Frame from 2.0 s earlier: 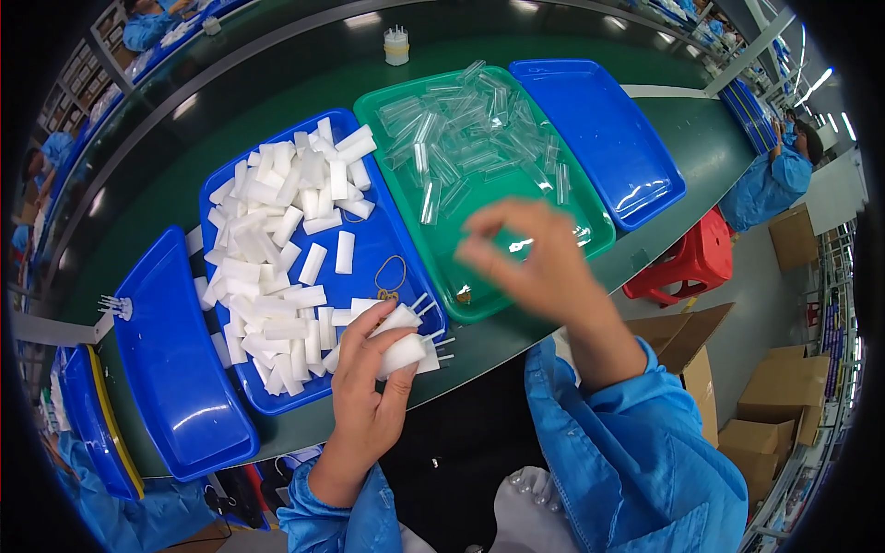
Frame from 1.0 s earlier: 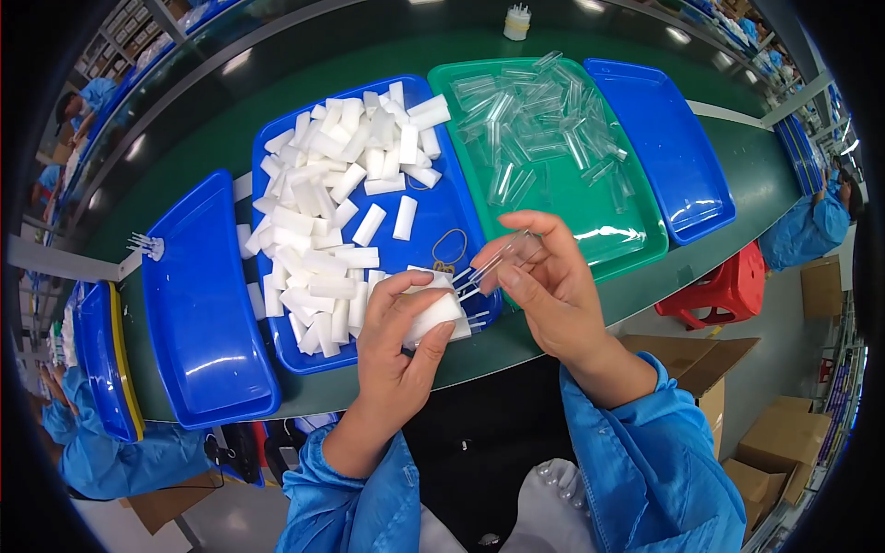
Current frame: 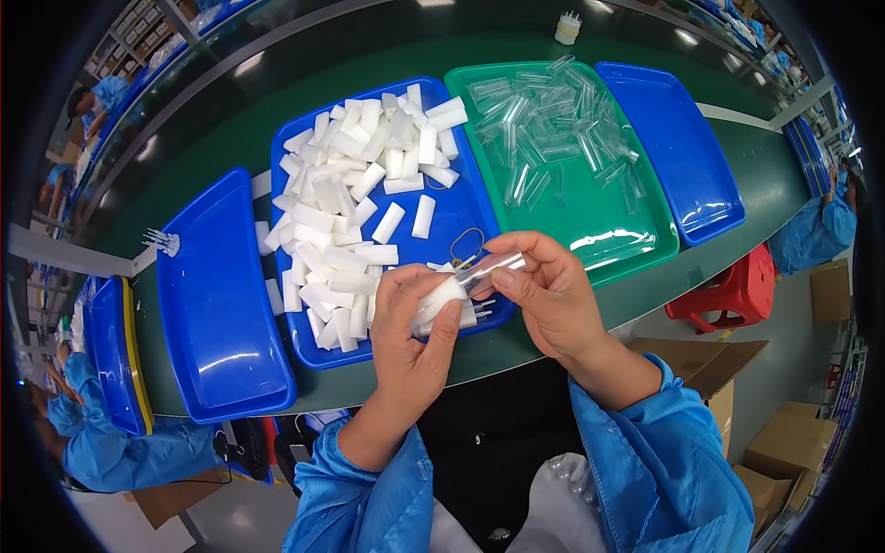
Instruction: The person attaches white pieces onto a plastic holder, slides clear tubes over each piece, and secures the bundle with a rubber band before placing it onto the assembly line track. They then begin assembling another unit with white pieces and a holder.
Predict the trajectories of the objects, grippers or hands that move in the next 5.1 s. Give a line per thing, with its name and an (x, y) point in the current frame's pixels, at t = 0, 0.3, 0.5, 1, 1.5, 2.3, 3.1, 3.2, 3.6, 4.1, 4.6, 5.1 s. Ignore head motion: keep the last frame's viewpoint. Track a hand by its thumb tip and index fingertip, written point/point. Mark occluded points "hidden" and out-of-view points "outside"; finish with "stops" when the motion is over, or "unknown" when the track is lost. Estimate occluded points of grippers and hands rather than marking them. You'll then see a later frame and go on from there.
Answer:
plastic holder with white pieces: (442, 300) (440, 297) (444, 299) (452, 296) (453, 302) (450, 291) (452, 302) (453, 304) (462, 306) (474, 324) (462, 311) (455, 305)
clear plastic tube: (494, 268) (493, 267) (493, 270) (495, 268) (494, 276) (472, 277) (472, 302) (467, 314) (473, 321) (470, 335) hidden hidden
left hand: (456, 304)/(446, 279) (454, 299)/(444, 278) (449, 300)/(442, 280) (451, 297)/(452, 286) (454, 304)/(452, 291) (453, 301)/(445, 284) (437, 395)/(429, 265) (438, 413)/(419, 265) (459, 390)/(437, 271) (481, 345)/(476, 317) (468, 327)/(460, 307) (464, 320)/(454, 300)
right hand: (498, 276)/(487, 246) (494, 281)/(488, 248) (492, 285)/(485, 253) (496, 284)/(491, 255) (495, 291)/(488, 259) (498, 274)/(485, 244) (490, 303)/(486, 282) (481, 312)/(477, 294) (489, 324)/(484, 304) (501, 365)/(497, 349) (565, 194)/(559, 165) (585, 222)/(573, 202)

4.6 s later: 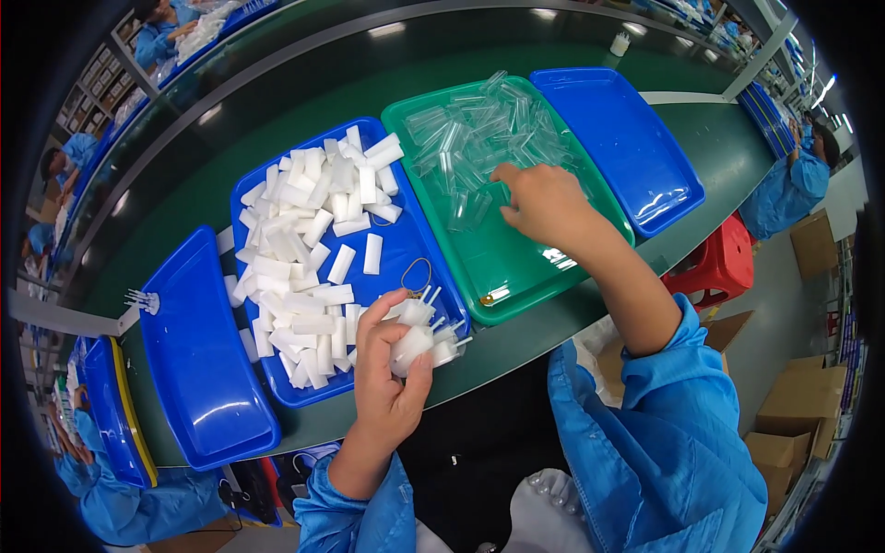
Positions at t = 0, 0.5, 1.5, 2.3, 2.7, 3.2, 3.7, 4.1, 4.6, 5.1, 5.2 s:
clear plastic tube: hidden (515, 227) (461, 280) (449, 298) (450, 304) (438, 311) (424, 340) (423, 352) (410, 348) hidden hidden
clear plastic tube: hidden (477, 247) (477, 247) (477, 247) (477, 247) (477, 247) (477, 247) (477, 247) (477, 247) (465, 261) (464, 263)
left hand: (426, 353)/(415, 335) (421, 348)/(408, 330) (424, 347)/(407, 322) (424, 340)/(409, 325) (421, 335)/(416, 329) (424, 341)/(408, 322) (428, 362)/(395, 306) (424, 377)/(375, 308) (422, 364)/(407, 323) (426, 367)/(419, 343) (427, 363)/(417, 341)
right hand: (511, 209)/(502, 182) (535, 233)/(520, 215) (459, 296)/(451, 252) (449, 310)/(436, 276) (451, 311)/(442, 283) (449, 309)/(439, 284) (445, 322)/(436, 310) (430, 350)/(422, 335) (444, 377)/(435, 364) (474, 282)/(467, 257) (480, 263)/(470, 242)

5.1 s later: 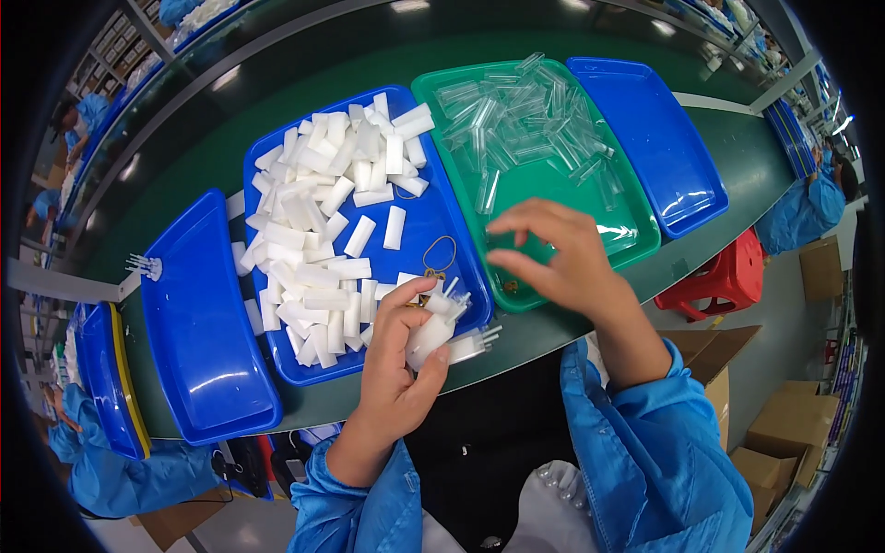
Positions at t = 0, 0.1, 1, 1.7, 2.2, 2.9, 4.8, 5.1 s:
plastic holder with white pieces: (438, 329) (439, 328) (427, 312) (423, 312) (435, 315) (438, 327) (431, 311) (430, 311)
clear plastic tube: (494, 244) (492, 245) (465, 278) (465, 281) (467, 284) (454, 326) hidden hidden
left hand: (443, 352)/(438, 327) (444, 348)/(436, 324) (440, 329)/(430, 303) (434, 320)/(425, 301) (446, 328)/(434, 312) (450, 359)/(412, 289) (438, 331)/(424, 307) (442, 332)/(427, 306)
right hand: (500, 266)/(495, 240) (506, 247)/(498, 224) (479, 281)/(463, 240) (477, 286)/(460, 260) (476, 290)/(463, 259) (478, 318)/(475, 295) (552, 226)/(528, 197) (521, 256)/(493, 212)

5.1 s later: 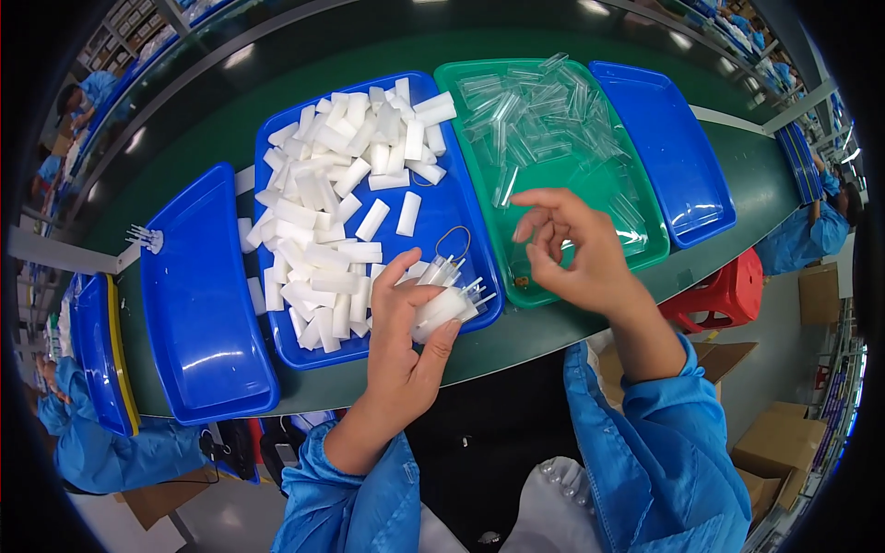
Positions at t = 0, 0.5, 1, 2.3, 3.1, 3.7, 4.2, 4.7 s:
clear plastic tube: (545, 238) (493, 266) (489, 274) (483, 279) (471, 286) (489, 289) (493, 285) (485, 290)
left hand: (453, 322)/(440, 294) (456, 324)/(447, 294) (449, 311)/(436, 293) (436, 303)/(434, 292) (448, 313)/(435, 297) (459, 324)/(444, 300) stops
right hand: (536, 252)/(512, 205) (501, 271)/(488, 229) (502, 282)/(485, 252) (489, 293)/(478, 261) (490, 291)/(478, 255) (500, 300)/(489, 266) (493, 302)/(485, 254) (476, 311)/(473, 272)

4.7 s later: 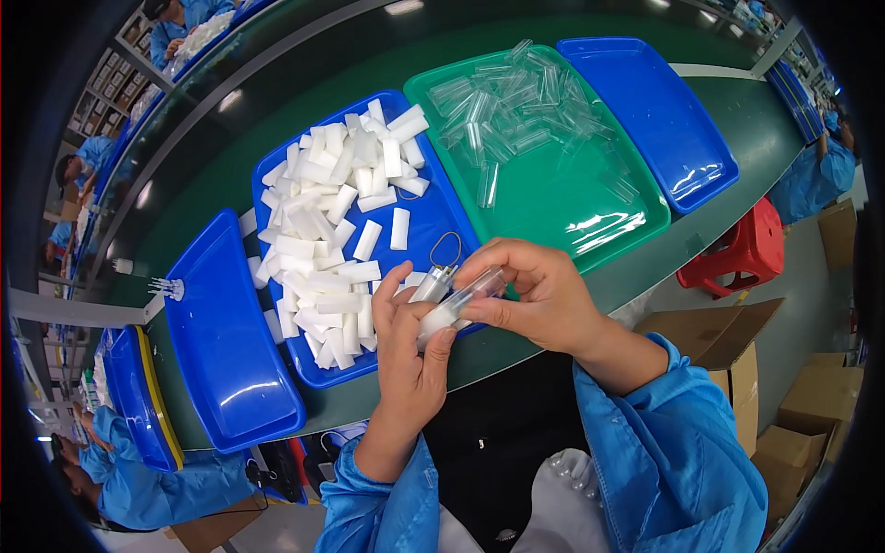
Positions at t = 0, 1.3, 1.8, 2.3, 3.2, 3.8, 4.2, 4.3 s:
plastic holder with white pieces: (437, 308) (442, 306) (439, 302) (443, 300) (447, 308) (443, 321) (445, 314) (449, 322)
clear plastic tube: (474, 292) (480, 269) (479, 275) (482, 280) (484, 289) (456, 334) (446, 324) hidden
left hand: (455, 324)/(441, 306) (461, 322)/(445, 304) (453, 315)/(440, 302) (447, 310)/(446, 301) (461, 331)/(445, 287) (466, 361)/(403, 303) (459, 343)/(435, 285) (464, 347)/(439, 279)
right hand: (469, 313)/(460, 276) (475, 277)/(464, 236) (479, 281)/(465, 248) (479, 292)/(475, 258) (479, 305)/(477, 281) (463, 334)/(460, 313) (478, 355)/(472, 336) (480, 359)/(471, 337)

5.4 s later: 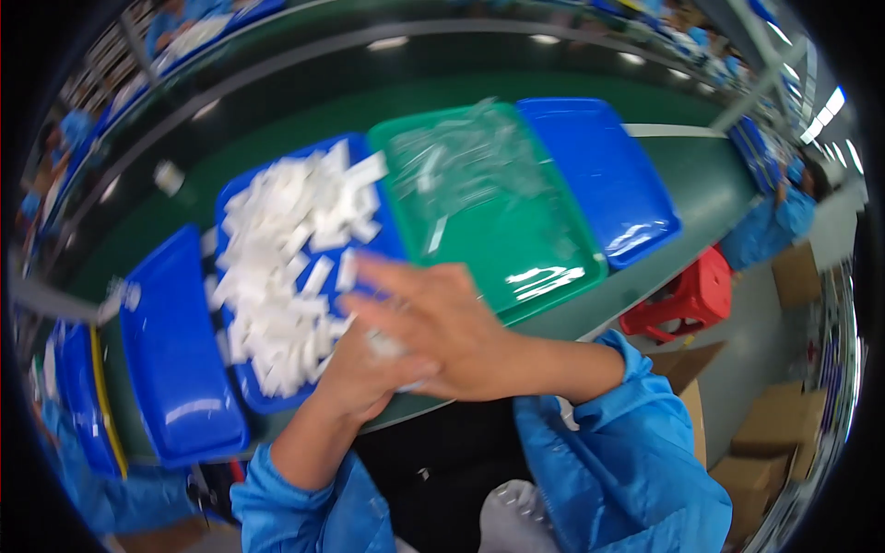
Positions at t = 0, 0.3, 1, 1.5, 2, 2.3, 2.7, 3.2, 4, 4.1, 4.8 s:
plastic holder with white pieces: (387, 346) (375, 338) (348, 345) (362, 352) (380, 364) (379, 392) (321, 380) (261, 370) (307, 378) (292, 413) (356, 363)
yellow rubber band: (328, 351) (328, 351) (328, 351) (328, 351) (328, 351) (328, 351) (328, 351) (328, 351) (341, 352) (369, 400) (382, 445)
left hand: (434, 368)/(432, 292) (411, 366)/(399, 284) (439, 325)/(430, 263) (404, 378)/(399, 321) (431, 386)/(419, 365) (423, 418)/(410, 399) (366, 387)/(346, 363) (302, 360)/(282, 350) (343, 408)/(332, 376) (321, 461)/(319, 427) (399, 380)/(317, 280)
right hand: (393, 359)/(359, 296) (388, 359)/(351, 331) (369, 380)/(342, 363) (387, 375)/(354, 358) (458, 281)/(433, 211) (406, 261)/(403, 247) (393, 287)/(395, 281) (385, 327)/(376, 310) (368, 372)/(374, 365) (388, 374)/(404, 392) (423, 492)/(423, 475)

